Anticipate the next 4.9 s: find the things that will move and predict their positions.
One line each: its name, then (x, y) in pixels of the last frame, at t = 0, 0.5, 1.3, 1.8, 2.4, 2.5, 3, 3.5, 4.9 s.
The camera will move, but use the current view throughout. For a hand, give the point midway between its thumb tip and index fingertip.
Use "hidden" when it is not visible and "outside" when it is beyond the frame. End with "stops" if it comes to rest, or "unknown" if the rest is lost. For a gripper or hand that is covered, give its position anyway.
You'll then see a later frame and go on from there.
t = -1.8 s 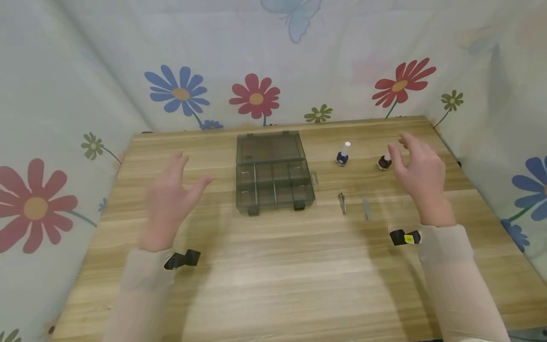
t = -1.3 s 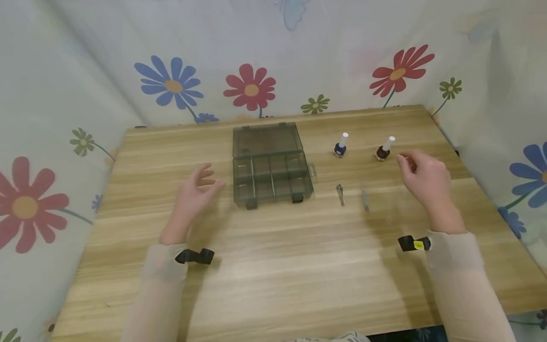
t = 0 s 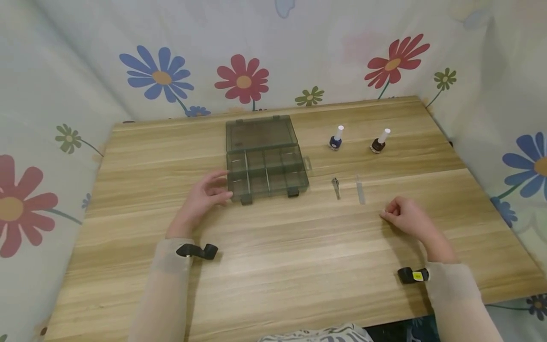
clear false nail tip: (380, 214) (377, 207) (319, 182) (283, 175) (250, 179) (246, 181) (239, 185) hidden hidden
right hand: (377, 212) (372, 206) (315, 183) (280, 176) (249, 178) (245, 181) (237, 184) (236, 184) (297, 183)

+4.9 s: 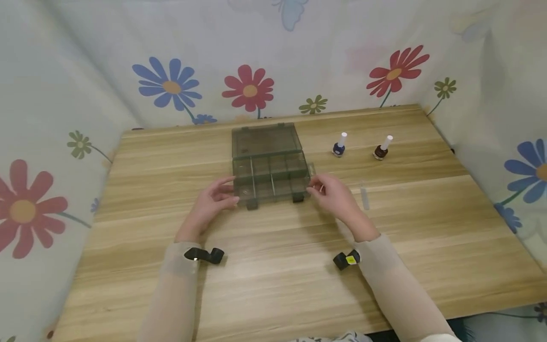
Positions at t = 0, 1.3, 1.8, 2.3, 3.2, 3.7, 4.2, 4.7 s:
clear false nail tip: hidden hidden hidden (399, 191) (391, 189) (376, 173) (356, 163) (325, 163)
right hand: (302, 187) (380, 190) (397, 188) (395, 188) (386, 186) (372, 173) (350, 163) (321, 163)

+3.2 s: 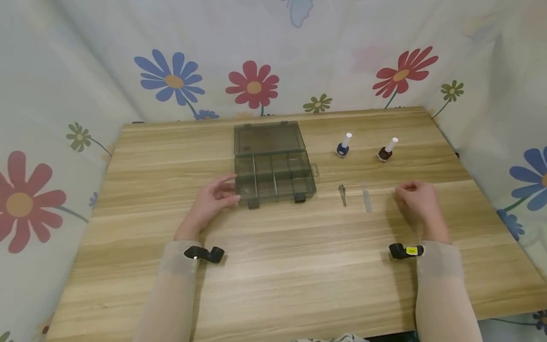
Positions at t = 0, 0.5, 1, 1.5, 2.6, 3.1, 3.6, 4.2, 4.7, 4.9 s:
clear false nail tip: (394, 192) (381, 176) (360, 165) (330, 164) (267, 176) (251, 184) (250, 186) hidden hidden hidden
right hand: (389, 189) (376, 176) (354, 165) (325, 164) (265, 175) (249, 183) (247, 185) (267, 180) (287, 178) (296, 178)

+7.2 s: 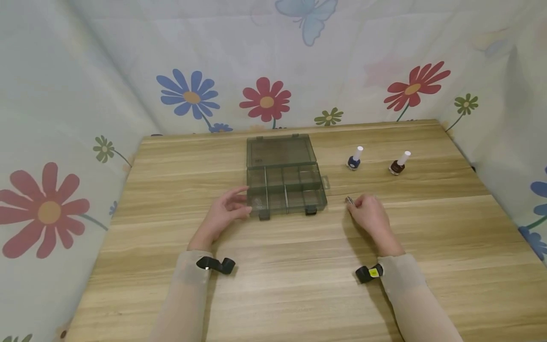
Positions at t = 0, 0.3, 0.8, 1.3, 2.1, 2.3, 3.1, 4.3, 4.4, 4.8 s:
metal nail clipper: (351, 202) (342, 196) (313, 187) (285, 185) (273, 192) (273, 196) stops
right hand: (344, 207) (336, 201) (307, 192) (281, 190) (272, 197) (271, 195) (277, 191) (313, 188) (318, 188) (342, 193)

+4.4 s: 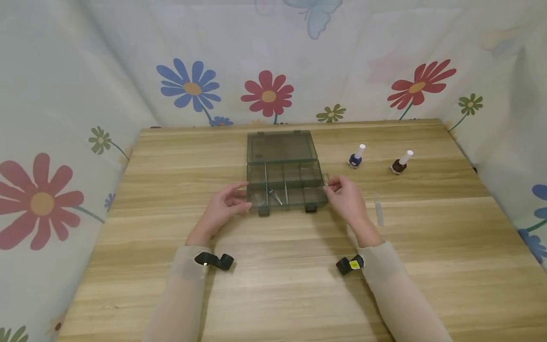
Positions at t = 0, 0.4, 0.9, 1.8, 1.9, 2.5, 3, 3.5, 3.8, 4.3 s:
flat gray nail file: (379, 213) hidden hidden (380, 208) (380, 208) (368, 199) (341, 188) (312, 183) (302, 186) (296, 193)
right hand: (319, 186) (343, 192) (366, 199) (374, 210) (374, 208) (366, 203) (341, 193) (315, 191) (305, 193) (300, 194)

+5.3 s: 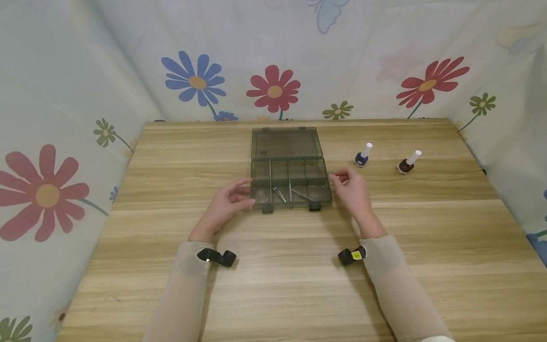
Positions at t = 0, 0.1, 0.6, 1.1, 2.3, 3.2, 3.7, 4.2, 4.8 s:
blue nail polish bottle: (363, 156) (363, 156) (363, 156) (363, 156) (362, 156) (335, 149) (297, 157) (286, 169) (285, 171)
right hand: (326, 176) (330, 175) (350, 172) (356, 165) (352, 160) (327, 155) (296, 163) (288, 171) (286, 171)

